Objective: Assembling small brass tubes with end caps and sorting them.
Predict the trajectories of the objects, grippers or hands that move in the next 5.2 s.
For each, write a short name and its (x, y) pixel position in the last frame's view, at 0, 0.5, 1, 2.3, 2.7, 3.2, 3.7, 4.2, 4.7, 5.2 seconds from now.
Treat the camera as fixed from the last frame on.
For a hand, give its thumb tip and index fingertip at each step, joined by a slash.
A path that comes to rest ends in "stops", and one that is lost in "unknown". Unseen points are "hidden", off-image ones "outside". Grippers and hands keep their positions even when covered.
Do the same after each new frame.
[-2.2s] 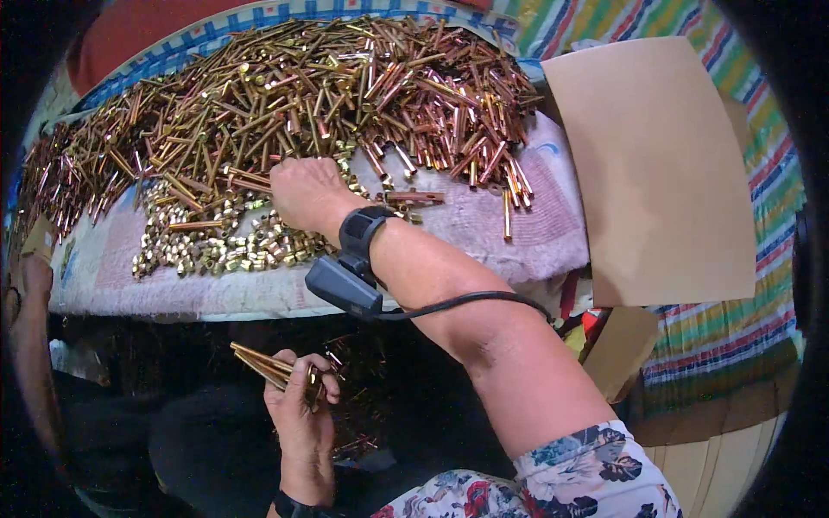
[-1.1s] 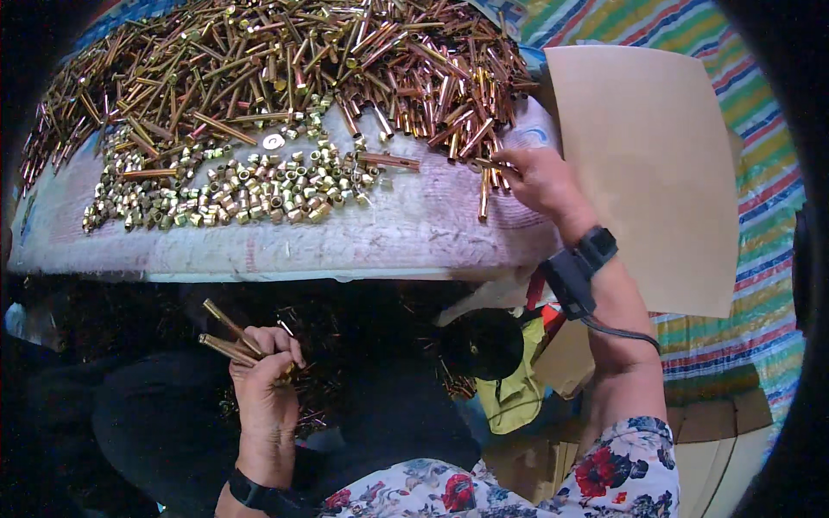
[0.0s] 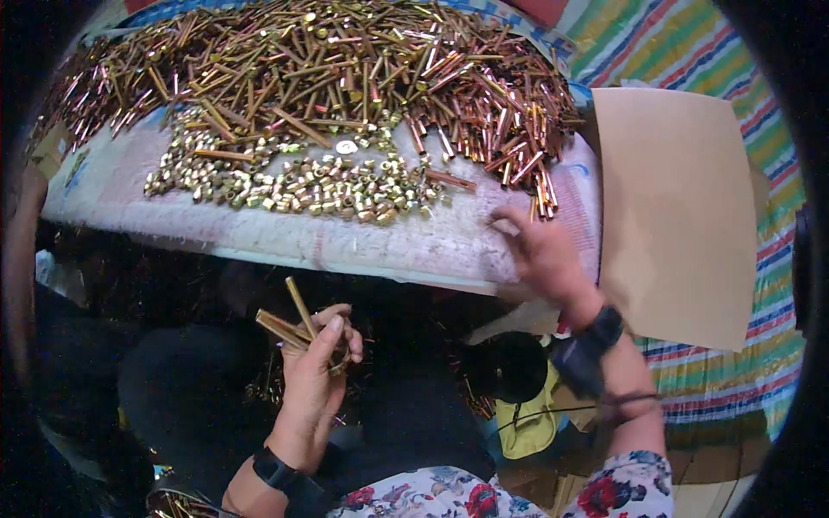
bunch of brass bolts: (295, 326) (300, 323) (324, 325) (294, 323) (311, 327) (323, 324) (324, 329) stops
copper sleeve tube: (451, 180) (451, 180) (461, 170) (364, 332) (383, 308) (388, 312) (392, 321) (393, 328) (391, 333) (389, 333)
brass end cap: hidden hidden hidden hidden hidden (443, 237) (428, 287) (429, 305) (428, 308) (428, 312)
left hand: (342, 320)/(349, 310) (337, 315)/(340, 307) (352, 322)/(365, 321) (322, 304)/(339, 313) (358, 332)/(365, 343) (365, 332)/(369, 344) (368, 337)/(375, 351) (371, 344)/(372, 350) (374, 349)/(372, 354) (366, 348)/(363, 357)
right hand: (508, 250)/(496, 231) (354, 322)/(342, 304) (478, 189)/(475, 176) (390, 315)/(401, 298) (430, 240)/(439, 223) (448, 245)/(439, 230) (436, 291)/(424, 280) (429, 299)/(440, 298) (422, 298)/(441, 308) (421, 303)/(435, 309)

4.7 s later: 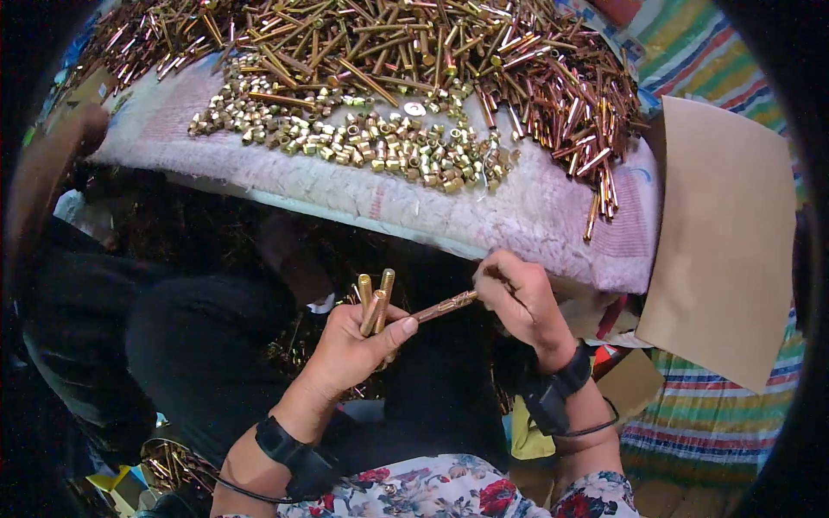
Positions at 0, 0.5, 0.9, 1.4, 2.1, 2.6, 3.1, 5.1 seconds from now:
bunch of brass bolts: (376, 302) (369, 299) (356, 293) (367, 293) (367, 302) (365, 309) (316, 276) (354, 288)
copper sleeve tube: (591, 218) (591, 218) (591, 218) (591, 218) (507, 276) (442, 323) (418, 297) (440, 297)
brass end cap: (481, 289) (479, 292) (466, 291) (469, 308) hidden hidden hidden hidden
left hand: (417, 324)/(413, 329) (408, 322)/(402, 332) (398, 319)/(393, 324) (401, 321)/(392, 308) (402, 324)/(413, 319) (400, 333)/(404, 339) (356, 271)/(376, 276) (408, 312)/(391, 338)
right hand: (476, 277)/(492, 291) (474, 282)/(486, 291) (464, 283)/(474, 294) (475, 286)/(491, 295) (555, 263)/(547, 255) (477, 303)/(469, 298) (450, 282)/(451, 286) (484, 283)/(488, 250)

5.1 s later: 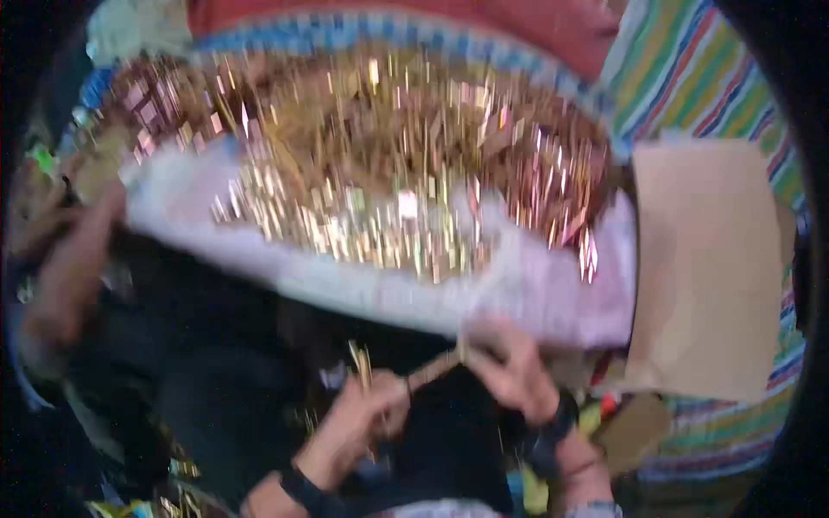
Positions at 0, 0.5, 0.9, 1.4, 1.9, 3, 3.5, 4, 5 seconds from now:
bunch of brass bolts: (361, 366) (365, 379) (374, 379) (352, 366) (348, 376) (360, 351) (379, 370) (365, 366) (362, 374)
copper sleeve tube: (431, 370) (435, 392) (438, 390) (417, 383) (410, 386) hidden hidden hidden hidden
copper sleeve tube: hidden hidden hidden hidden hidden hidden (476, 197) (479, 298) (430, 368)
brass end cap: (462, 352) (459, 359) (457, 363) (453, 370) (447, 373) hidden hidden hidden hidden
left hand: (406, 384)/(394, 405) (407, 387)/(399, 412) (413, 391)/(405, 411) (391, 390)/(385, 402) (386, 389)/(382, 405) (370, 370)/(375, 358) (384, 384)/(382, 372) (388, 377)/(395, 368) (415, 390)/(416, 372)
right hand: (468, 357)/(469, 329) (479, 368)/(480, 342) (479, 372)/(473, 366) (452, 373)/(460, 368) (443, 366)/(447, 374) (422, 210)/(424, 203) (477, 211)/(489, 207) (458, 315)/(458, 319) (420, 376)/(422, 370)

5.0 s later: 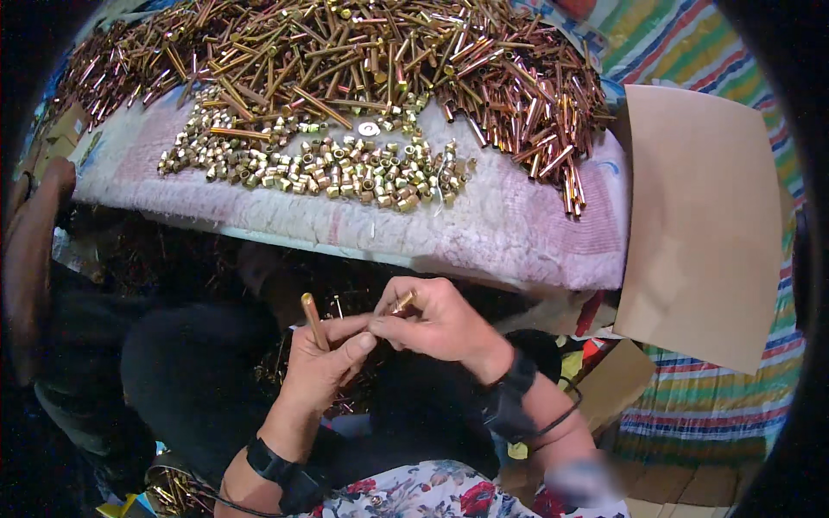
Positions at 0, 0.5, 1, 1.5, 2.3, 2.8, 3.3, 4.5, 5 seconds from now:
bunch of brass bolts: (315, 324) (292, 323) (291, 317) (292, 318) (292, 319) (318, 324) (331, 331) (324, 335) (317, 338)
copper sleeve tube: (392, 312) (364, 307) (360, 302) (362, 304) (364, 306) (398, 321) (407, 336) (403, 339) (395, 341)
brass end cap: hidden hidden hidden hidden (423, 112) (427, 298) (433, 320) (432, 324) (419, 328)
left hand: (377, 339)/(377, 317) (345, 322)/(352, 330) (345, 319)/(354, 325) unknown
right hand: (381, 322)/(383, 315) (441, 106)/(440, 93) (419, 115)/(421, 101) (424, 111)/(420, 103) (428, 114)/(418, 105) (436, 305)/(433, 261) (435, 306)/(433, 287) (428, 326)/(436, 322) (422, 323)/(435, 327)

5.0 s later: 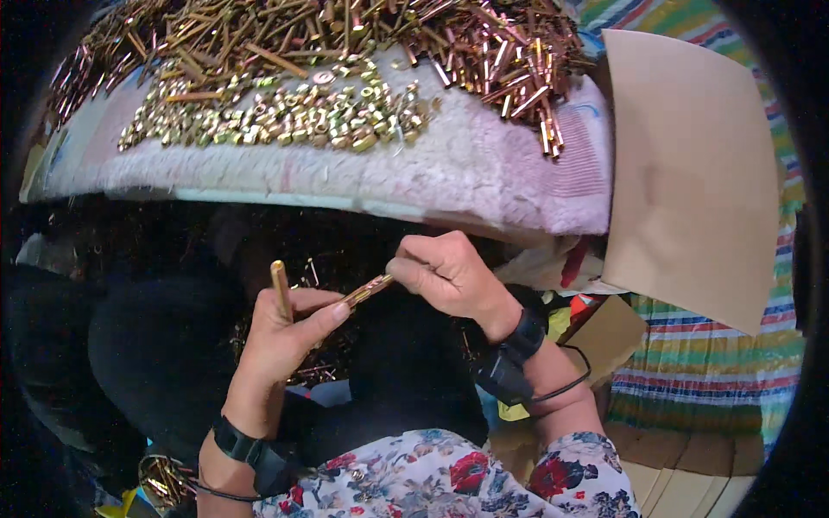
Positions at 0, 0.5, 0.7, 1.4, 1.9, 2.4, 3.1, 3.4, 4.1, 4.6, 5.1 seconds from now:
bunch of brass bolts: (281, 293) (322, 284) (328, 280) (343, 298) (340, 291) (327, 273) (362, 289) (366, 288) (369, 300) (360, 302) (357, 290)
copper sleeve tube: hidden (549, 102) (534, 103) (376, 273) (337, 292) (326, 276) (362, 289) (365, 288) (370, 298) (362, 301) (359, 288)
brass end cap: hidden hidden hidden hidden hidden hidden (390, 271) (389, 276) (385, 286) (382, 293) (376, 283)
left hand: (347, 309)/(341, 303) (328, 285)/(330, 265) (330, 288)/(336, 268) (339, 306)/(342, 282) (324, 288)/(332, 281) (311, 273)/(319, 287) (351, 295)/(352, 305) (353, 299)/(352, 301) (359, 307)/(353, 304) (352, 307)/(346, 307) (347, 299)/(343, 303)
right hand: (393, 269)/(409, 275) (544, 93)/(549, 114) (528, 87)/(542, 106) (401, 269)/(389, 259) (361, 241)/(351, 218) (420, 94)/(427, 91) (399, 278)/(394, 235) (388, 275)/(388, 243) (388, 272)/(398, 276) (385, 277)/(397, 285) (372, 281)/(384, 276)

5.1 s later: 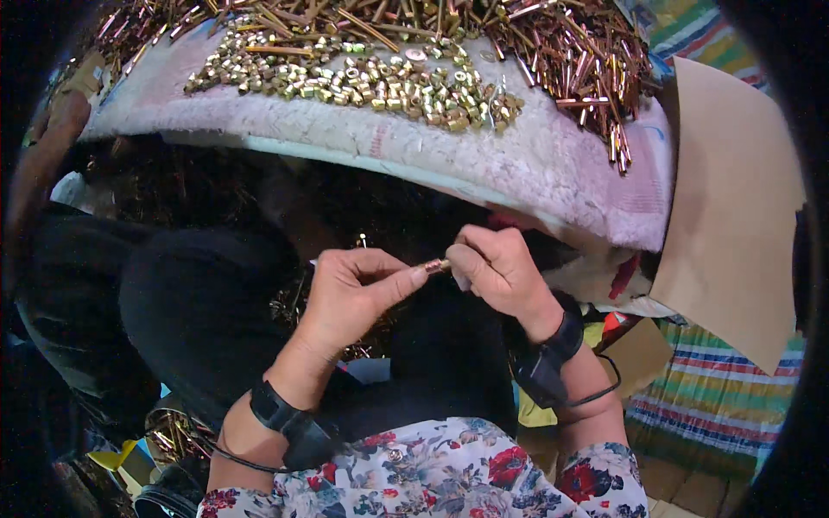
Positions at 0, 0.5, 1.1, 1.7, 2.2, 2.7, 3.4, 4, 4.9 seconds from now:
brass bolt: hidden hidden (435, 191) (390, 220) (406, 212) (429, 231) (449, 260) (456, 272) (445, 274)
flat metal washer: (416, 54) (416, 54) (416, 54) (456, 83) (493, 114) (543, 166) (474, 249) (461, 274) (423, 285)
left hand: (420, 275)/(413, 280) (423, 285)/(404, 233) (377, 232)/(365, 196) (372, 231)/(392, 241) (388, 224)/(412, 236) (413, 239)/(432, 252) (432, 266)/(444, 265) (430, 270)/(454, 272) (426, 258)/(439, 264)
right hand: (445, 261)/(456, 258) (424, 71)/(433, 73) (484, 174)/(487, 164) (424, 67)/(420, 63) (498, 110)/(493, 108) (546, 167)/(536, 153) (495, 245)/(473, 221) (516, 257)/(494, 252) (575, 303)/(572, 299)

